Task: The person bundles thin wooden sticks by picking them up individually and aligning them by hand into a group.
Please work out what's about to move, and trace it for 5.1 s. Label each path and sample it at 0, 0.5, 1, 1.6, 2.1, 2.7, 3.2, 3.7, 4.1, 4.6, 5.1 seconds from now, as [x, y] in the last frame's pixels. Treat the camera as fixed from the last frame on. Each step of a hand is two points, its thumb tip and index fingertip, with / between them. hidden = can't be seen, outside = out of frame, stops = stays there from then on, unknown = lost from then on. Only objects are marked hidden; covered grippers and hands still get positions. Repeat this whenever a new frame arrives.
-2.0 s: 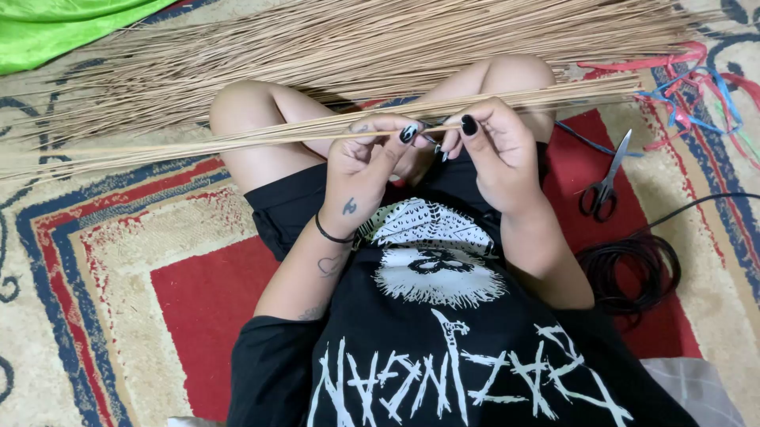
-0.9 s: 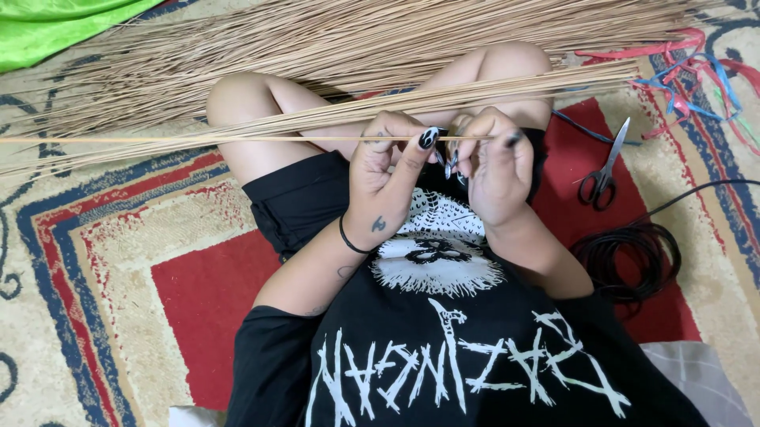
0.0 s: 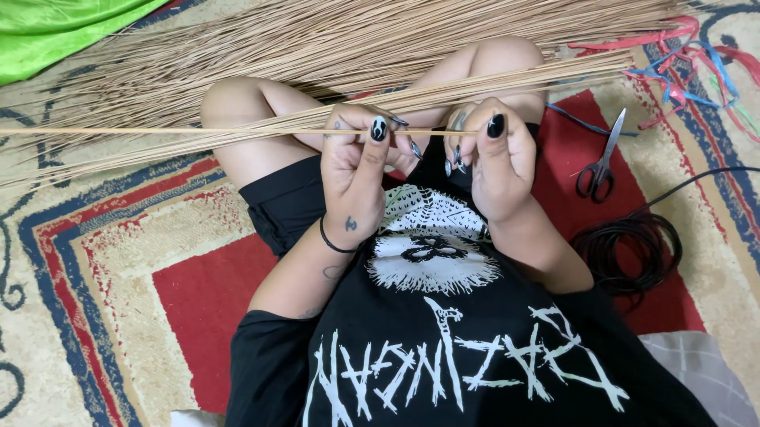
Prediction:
thin wooden stick: [243, 130] [243, 197] [292, 142] [329, 131] [349, 126] [381, 132] [395, 121] [389, 110] [408, 111] [438, 128] [449, 129]
left hand: [374, 127]/[383, 125] [424, 147]/[431, 141] [372, 137]/[389, 135] [377, 125]/[384, 118] [320, 121]/[334, 115] [344, 128]/[387, 132] [346, 117]/[377, 119] [309, 114]/[340, 106] [329, 119]/[360, 112] [379, 130]/[406, 123] [399, 128]/[422, 122]
right hand: [493, 118]/[463, 158] [506, 99]/[471, 142] [493, 113]/[466, 153] [525, 102]/[493, 137] [522, 106]/[483, 144] [503, 107]/[466, 136] [482, 109]/[452, 139] [553, 86]/[510, 114] [579, 91]/[541, 110] [503, 106]/[487, 125] [513, 101]/[486, 121]

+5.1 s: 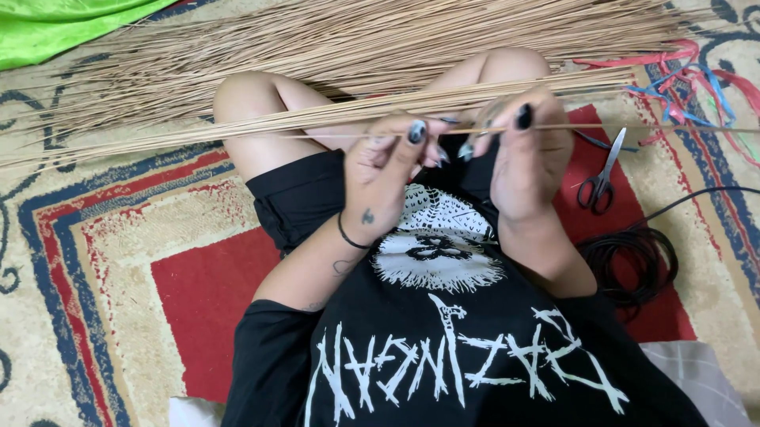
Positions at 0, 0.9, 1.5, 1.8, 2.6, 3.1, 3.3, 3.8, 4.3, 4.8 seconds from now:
thin wooden stick: [463, 132] [474, 110] [494, 97] [521, 88] [539, 114] [503, 91] [500, 123] [465, 108] [446, 119] [433, 101]
left hand: [415, 128]/[438, 124] [387, 121]/[410, 110] [325, 103]/[350, 92] [291, 101]/[311, 88] [321, 112]/[348, 111] [301, 107]/[318, 105] [373, 130]/[398, 133] [326, 109]/[349, 103] [395, 122]/[405, 116] [350, 103]/[362, 98]
right hand: [526, 108]/[499, 127] [539, 93]/[518, 118] [569, 79]/[538, 101] [550, 77]/[526, 103] [481, 98]/[460, 118] [561, 87]/[538, 91] [481, 119]/[473, 122] [508, 102]/[505, 105] [477, 114]/[479, 117] [516, 90]/[522, 101]

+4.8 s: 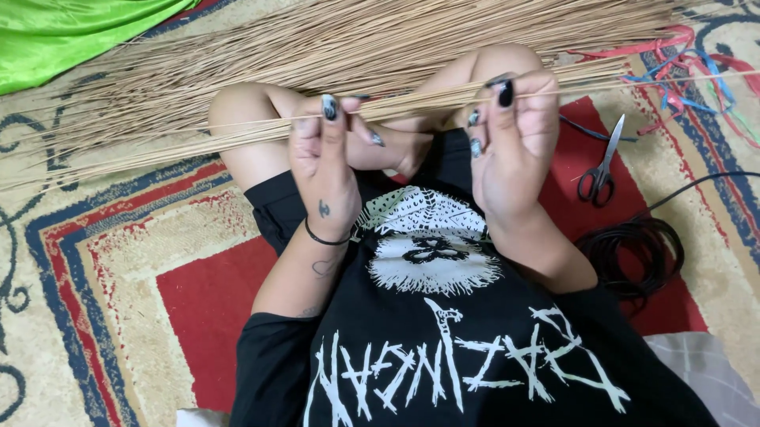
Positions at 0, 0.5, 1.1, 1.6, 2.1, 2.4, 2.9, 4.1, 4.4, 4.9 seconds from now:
thin wooden stick: [416, 106] [410, 121] [405, 130] [330, 128] [234, 148] [233, 161] [233, 151] [379, 141] [380, 143] [413, 116]
left hand: [333, 112]/[345, 106] [362, 119]/[383, 118] [384, 124]/[395, 125] [349, 116]/[355, 122] [411, 139]/[410, 137] [405, 142]/[407, 139] [397, 134]/[402, 129] [345, 138]/[369, 140] [361, 140]/[372, 139] [300, 117]/[321, 113]
right hand: [499, 90]/[506, 101] [469, 112]/[456, 116] [452, 118]/[442, 122] [513, 95]/[494, 100] [433, 127]/[431, 150] [458, 129]/[441, 163] [443, 126]/[427, 160] [469, 126]/[468, 139] [482, 133]/[474, 140] [570, 99]/[556, 103]

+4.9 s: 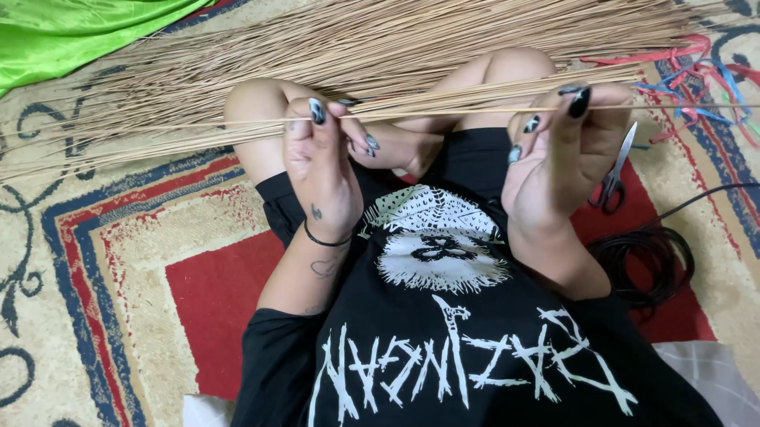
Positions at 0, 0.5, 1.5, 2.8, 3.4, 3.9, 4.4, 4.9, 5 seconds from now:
thin wooden stick: [427, 113] [435, 127] [428, 112] [395, 153] [379, 162] hidden hidden hidden hidden
bundle of thin wooden sticks: [338, 115] [338, 115] [338, 115] [338, 115] [338, 115] [372, 56] [357, 118] [353, 154] [348, 104]
left hand: [316, 111]/[336, 107] [368, 132]/[385, 131] [178, 150]/[177, 143] [85, 198]/[96, 206] [90, 198]/[104, 203] [359, 172]/[329, 120] [362, 147]/[366, 142] [397, 145]/[375, 133] [396, 150]/[370, 137]
right hand: [585, 100]/[571, 104] [509, 118]/[510, 122] [672, 78]/[667, 99] [635, 116]/[641, 121] [619, 117]/[634, 126] [680, 108]/[673, 111] [665, 81]/[655, 88] unknown

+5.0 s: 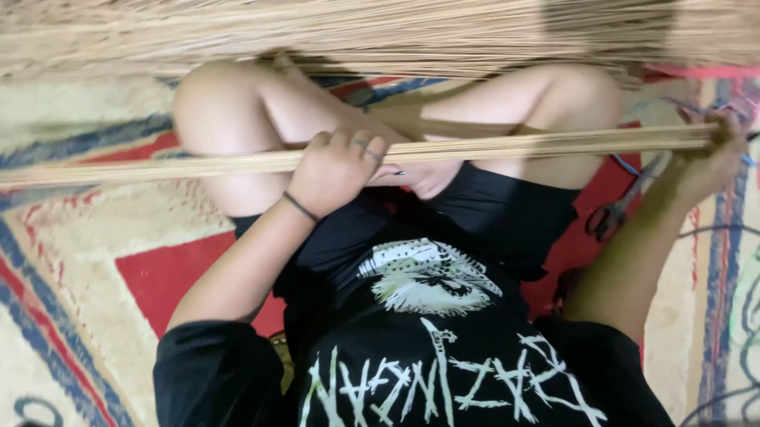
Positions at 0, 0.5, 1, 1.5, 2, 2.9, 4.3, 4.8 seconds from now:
bundle of thin wooden sticks: [356, 157] [378, 150] [385, 146] [385, 149] [356, 151] [396, 148] [356, 154] [365, 146]
left hand: [402, 167]/[372, 146] [374, 161]/[347, 146] [366, 153]/[347, 139] [373, 156]/[363, 141] [376, 166]/[360, 142] [388, 157]/[364, 140] [367, 159]/[348, 125] [374, 148]/[360, 115]
right hand: [725, 117]/[717, 122] [735, 128]/[695, 108] [723, 121]/[681, 96] [694, 115]/[672, 100] [723, 66]/[711, 53] [695, 102]/[664, 95] outside/[512, 2] outside

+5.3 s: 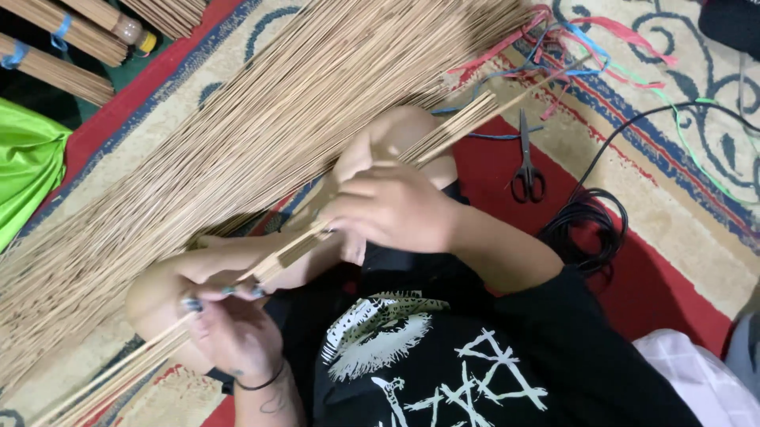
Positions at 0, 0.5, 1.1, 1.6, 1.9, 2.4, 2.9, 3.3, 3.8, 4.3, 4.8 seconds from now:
thin wooden stick: [291, 247] [298, 320] [310, 344] [295, 344] [285, 378] [255, 361] [286, 201] [235, 233] [201, 343] [240, 229] [328, 191]
left hand: [208, 301]/[220, 298] outside outside outside/[160, 422] outside outside/[329, 356] outside outside [274, 391]/[306, 378] outside [258, 400]/[231, 333]
right hand: [332, 226]/[326, 215] [528, 187]/[528, 182] [620, 192]/[603, 193] [607, 159]/[595, 146] [624, 235]/[589, 227] [592, 230]/[578, 228] [602, 176]/[585, 164] [585, 180]/[565, 164] [557, 222]/[538, 216] [589, 188]/[565, 152] [587, 188]/[568, 168]

